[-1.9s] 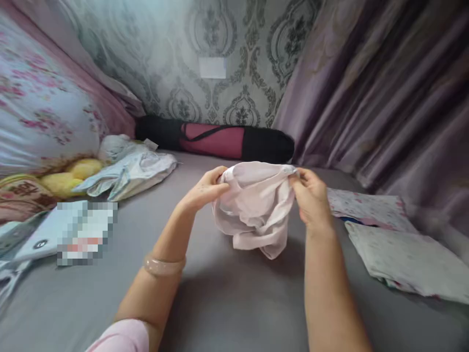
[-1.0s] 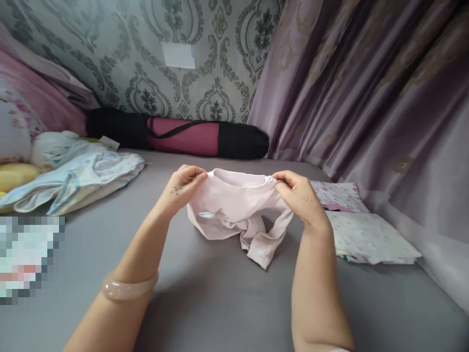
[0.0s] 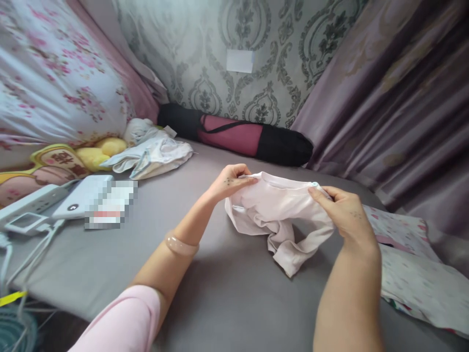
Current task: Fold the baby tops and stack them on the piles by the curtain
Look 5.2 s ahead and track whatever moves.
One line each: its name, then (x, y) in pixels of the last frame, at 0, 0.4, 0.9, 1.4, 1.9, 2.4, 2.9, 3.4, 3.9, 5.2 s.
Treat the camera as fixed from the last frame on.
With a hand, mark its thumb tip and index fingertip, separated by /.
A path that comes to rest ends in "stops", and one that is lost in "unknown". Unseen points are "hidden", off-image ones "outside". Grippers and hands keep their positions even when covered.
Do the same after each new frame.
pale pink long-sleeved baby top: (278, 210) (271, 210) (284, 201) (265, 207) (274, 156) (281, 169) (276, 172) (276, 191) (281, 221) (309, 178)
left hand: (259, 180)/(250, 183) (239, 180)/(238, 182) (239, 144)/(238, 146) (233, 134)/(229, 136) unknown
right hand: (309, 189)/(308, 191) (303, 195)/(300, 196) (341, 174)/(332, 174) (359, 171)/(353, 168) (355, 127)/(347, 128) (389, 108)/(366, 109) (350, 131)/(343, 134) (325, 174)/(317, 172) (341, 175)/(329, 173) outside/(447, 141)

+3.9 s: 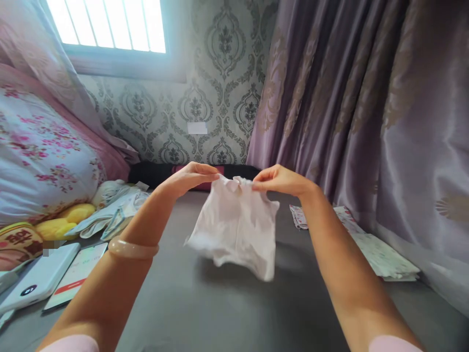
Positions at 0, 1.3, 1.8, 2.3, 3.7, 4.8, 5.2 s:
pale pink long-sleeved baby top: (237, 225) (238, 192) (231, 281) (228, 284) (227, 257) (228, 245) (228, 243)
left hand: (211, 167)/(215, 177) (184, 161)/(184, 156) (195, 198)/(193, 201) (206, 222)/(205, 225) (216, 207)/(211, 208) (274, 299)/(272, 274) (270, 291)/(272, 276)
right hand: (254, 187)/(256, 188) (284, 169)/(286, 163) (261, 200)/(263, 203) (248, 225)/(249, 226) (241, 209)/(242, 209) (285, 248)/(283, 245) (294, 226)/(288, 224)

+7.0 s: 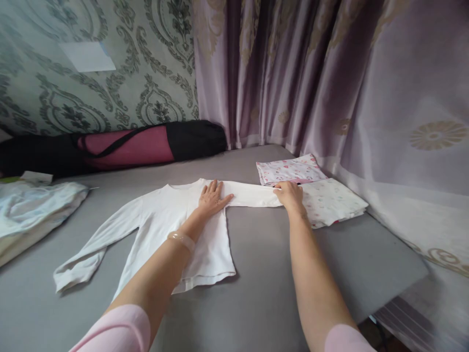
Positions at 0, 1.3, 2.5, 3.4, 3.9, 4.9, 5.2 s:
pale pink long-sleeved baby top: (185, 227) (182, 226) (193, 233) (191, 230) (189, 232) (183, 226) (182, 226)
right hand: (277, 190)/(274, 189) (245, 196)/(266, 192) (223, 207)/(223, 196) (195, 194)/(199, 185) (194, 191)/(200, 180) (144, 204)/(154, 194) (143, 204)/(154, 194)

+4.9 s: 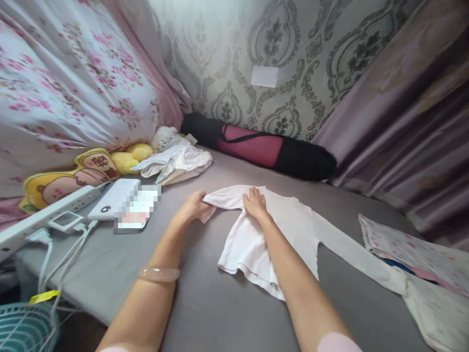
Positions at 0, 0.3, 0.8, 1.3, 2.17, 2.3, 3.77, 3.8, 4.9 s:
left hand: (212, 204)/(209, 205) (191, 194)/(199, 188) (194, 189)/(183, 189) (190, 186)/(187, 185) (250, 193)/(249, 190) (243, 195)/(238, 188) (200, 192)/(196, 185) (199, 193)/(195, 186) (228, 267)/(232, 254)
right hand: (245, 194)/(250, 189) (246, 194)/(250, 189) (245, 195)/(248, 187) (241, 196)/(242, 189) (242, 201)/(243, 189) (244, 199)/(245, 188) (282, 217)/(276, 216) (289, 223)/(282, 221) (318, 309)/(312, 297)

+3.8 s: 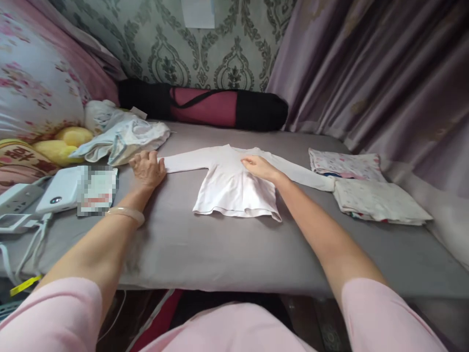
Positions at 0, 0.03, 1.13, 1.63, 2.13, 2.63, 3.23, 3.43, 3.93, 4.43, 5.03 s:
left hand: (163, 161)/(157, 156) (163, 162)/(157, 157) (203, 209)/(206, 201) (191, 210)/(198, 210) (231, 209)/(235, 202) (233, 214)/(237, 215) (194, 176)/(195, 184) (185, 179)/(187, 183) (185, 180)/(186, 185) (188, 181)/(189, 184) (219, 212)/(220, 206)
right hand: (244, 161)/(240, 163) (250, 165)/(246, 166) (277, 215)/(274, 211) (287, 219)/(279, 218) (258, 172)/(252, 168) (246, 196)/(242, 181) (244, 202)/(239, 209) (225, 170)/(223, 162) (208, 200)/(209, 185) (194, 249)/(195, 220) (246, 217)/(243, 213)

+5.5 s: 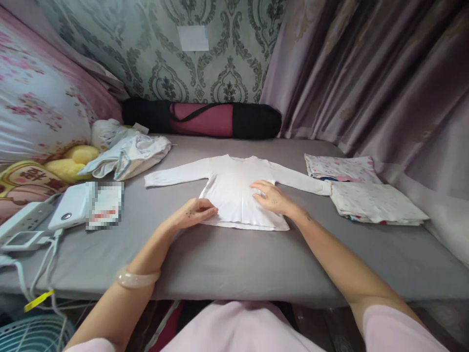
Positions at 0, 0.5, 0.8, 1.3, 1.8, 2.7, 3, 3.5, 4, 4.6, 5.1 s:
left hand: (218, 210)/(214, 218) (204, 178)/(206, 176) (203, 177)/(204, 179) (198, 170)/(201, 171) (196, 172)/(202, 172) (271, 190)/(274, 188) (276, 203)/(273, 189) (286, 222)/(281, 202) (311, 286)/(314, 251) (271, 220)/(275, 218) (275, 224)/(281, 216)
right hand: (256, 200)/(249, 201) (217, 181)/(212, 176) (211, 183)/(212, 173) (206, 188)/(207, 177) (198, 219)/(195, 203) (283, 182)/(278, 182) (285, 179)/(279, 180) (285, 180)/(279, 180) (288, 187)/(279, 184) (325, 182)/(321, 182) (320, 179)/(318, 177)

